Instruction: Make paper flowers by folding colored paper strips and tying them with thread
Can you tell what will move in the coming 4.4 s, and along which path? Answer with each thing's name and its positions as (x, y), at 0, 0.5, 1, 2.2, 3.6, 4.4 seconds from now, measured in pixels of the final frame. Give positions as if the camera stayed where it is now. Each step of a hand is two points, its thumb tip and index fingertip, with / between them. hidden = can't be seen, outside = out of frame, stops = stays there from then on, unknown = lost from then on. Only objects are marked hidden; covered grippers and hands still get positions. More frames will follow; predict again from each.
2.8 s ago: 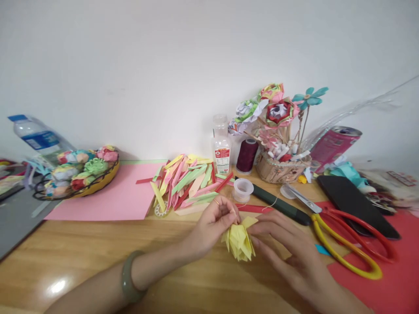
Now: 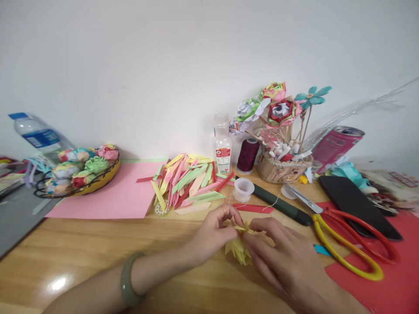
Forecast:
yellow and peach paper flower: (240, 243) (240, 236) (243, 234) (242, 232) (249, 244) (248, 258)
left hand: (237, 233)/(240, 226) (237, 226)/(235, 222) (240, 225)/(235, 222) (244, 237)/(244, 226) (246, 232)/(246, 229) (254, 244)/(243, 237)
right hand: (255, 246)/(240, 238) (252, 236)/(248, 237) (258, 221)/(252, 212) (248, 225)/(244, 230) (257, 234)/(255, 229) (255, 237)/(264, 245)

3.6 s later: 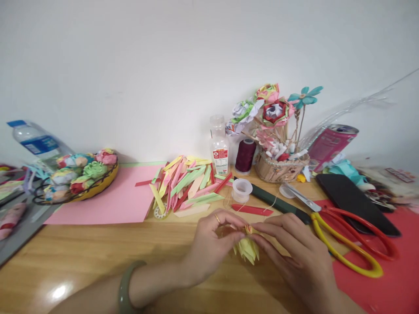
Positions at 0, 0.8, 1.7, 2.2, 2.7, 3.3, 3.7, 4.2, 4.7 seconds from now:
yellow and peach paper flower: (247, 245) (246, 259) (249, 261) (250, 263) (248, 258) (246, 251) (245, 248) (246, 230) (241, 222)
left hand: (244, 232)/(244, 229) (252, 245)/(241, 238) (254, 241)/(242, 229) (252, 244)/(242, 236) (242, 234)/(251, 237) (238, 234)/(248, 234) (235, 235)/(241, 241) (235, 225)/(239, 223) (233, 228)/(244, 229)
right hand: (255, 234)/(252, 229) (253, 238)/(262, 245) (246, 237)/(251, 239) (246, 240)/(256, 247) (257, 244)/(251, 245) (258, 239)/(254, 245) (257, 241)/(248, 244) (261, 230)/(260, 232) (245, 230)/(253, 244)

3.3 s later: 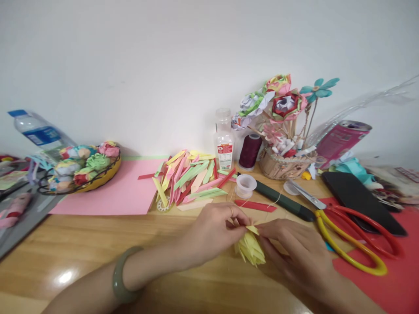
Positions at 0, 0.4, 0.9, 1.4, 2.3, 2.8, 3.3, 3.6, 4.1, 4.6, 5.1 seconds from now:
yellow and peach paper flower: (251, 246) (249, 243) (251, 225) (246, 217) (247, 224) (250, 230) (255, 246) (255, 248) (254, 243) (251, 241) (254, 243)
left hand: (243, 229)/(253, 229) (240, 230)/(246, 236) (240, 220)/(244, 218) (239, 223)/(250, 224) (239, 215)/(240, 221) (240, 210)/(237, 215) (254, 225)/(247, 226) (255, 229)/(250, 219) (252, 230)/(251, 224) (251, 230)/(253, 224) (251, 232)/(249, 231)
right hand: (263, 234)/(259, 240) (262, 236)/(253, 239) (267, 226)/(266, 228) (250, 225)/(257, 239) (253, 223)/(261, 237) (261, 224)/(275, 241) (254, 220)/(253, 227) (258, 227)/(252, 221) (260, 235)/(254, 228) stops

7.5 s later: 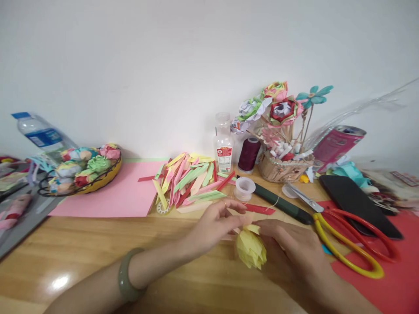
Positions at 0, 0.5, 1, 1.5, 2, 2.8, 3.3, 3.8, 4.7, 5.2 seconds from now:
yellow and peach paper flower: (251, 247) (253, 230) (248, 222) (245, 223) (244, 220) (257, 233) (257, 253) (244, 242) (250, 242) (255, 255)
left hand: (248, 221)/(247, 216) (252, 232)/(251, 232) (242, 219)/(241, 224) (233, 215)/(236, 218) (231, 212)/(233, 215) (247, 219)/(240, 217) (257, 243)/(241, 228) (241, 223)/(239, 218) (251, 226)/(242, 225) (252, 232)/(248, 234)
right hand: (263, 238)/(257, 240) (269, 227)/(263, 225) (255, 224)/(261, 240) (254, 225)/(261, 241) (253, 223)/(258, 238) (261, 213)/(251, 211) (249, 227)/(247, 227) (257, 221)/(248, 215) (256, 233)/(255, 230) (253, 230)/(262, 241)

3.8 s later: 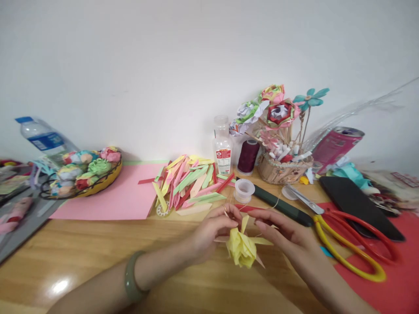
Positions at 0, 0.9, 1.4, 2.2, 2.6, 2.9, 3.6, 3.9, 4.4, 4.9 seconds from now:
yellow and peach paper flower: (242, 245) (249, 245) (254, 258) (255, 255) (254, 257) (253, 257) (252, 250) (252, 235) (246, 221) (239, 229)
left hand: (239, 225)/(238, 220) (249, 229)/(241, 227) (251, 235)/(247, 237) (252, 235)/(243, 231) (251, 237)/(243, 233) (249, 237)/(242, 232) (245, 227)/(246, 216) (246, 226)/(241, 227) (246, 227)/(247, 225) (241, 216)/(237, 221)
right hand: (255, 223)/(247, 217) (254, 236)/(254, 233) (251, 233)/(260, 243) (250, 228)/(257, 236) (250, 232)/(259, 238) (249, 234)/(258, 241) (259, 240)/(254, 244) (265, 235)/(257, 235) (249, 227)/(255, 239) (242, 234)/(251, 249)

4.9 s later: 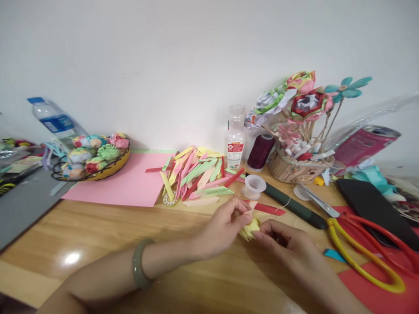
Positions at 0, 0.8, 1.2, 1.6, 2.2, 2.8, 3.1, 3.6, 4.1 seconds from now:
yellow and peach paper flower: (250, 225) (249, 224) (249, 224) (253, 238) (261, 242) (266, 242) (266, 244) (267, 242) (261, 250)
left hand: (253, 212)/(248, 218) (250, 207)/(244, 215) (248, 199)/(244, 207) (255, 211)/(259, 218) (265, 230)/(264, 217) (262, 235)/(273, 228) (260, 234)/(270, 230) (259, 235)/(272, 228) (258, 239)/(263, 245)
right hand: (253, 231)/(261, 246) (254, 231)/(260, 246) (267, 232)/(269, 242) (282, 219)/(272, 211) (269, 228)/(263, 218) (273, 233)/(273, 229) (272, 236)/(271, 231) (273, 234)/(275, 231) (269, 247)/(264, 249)

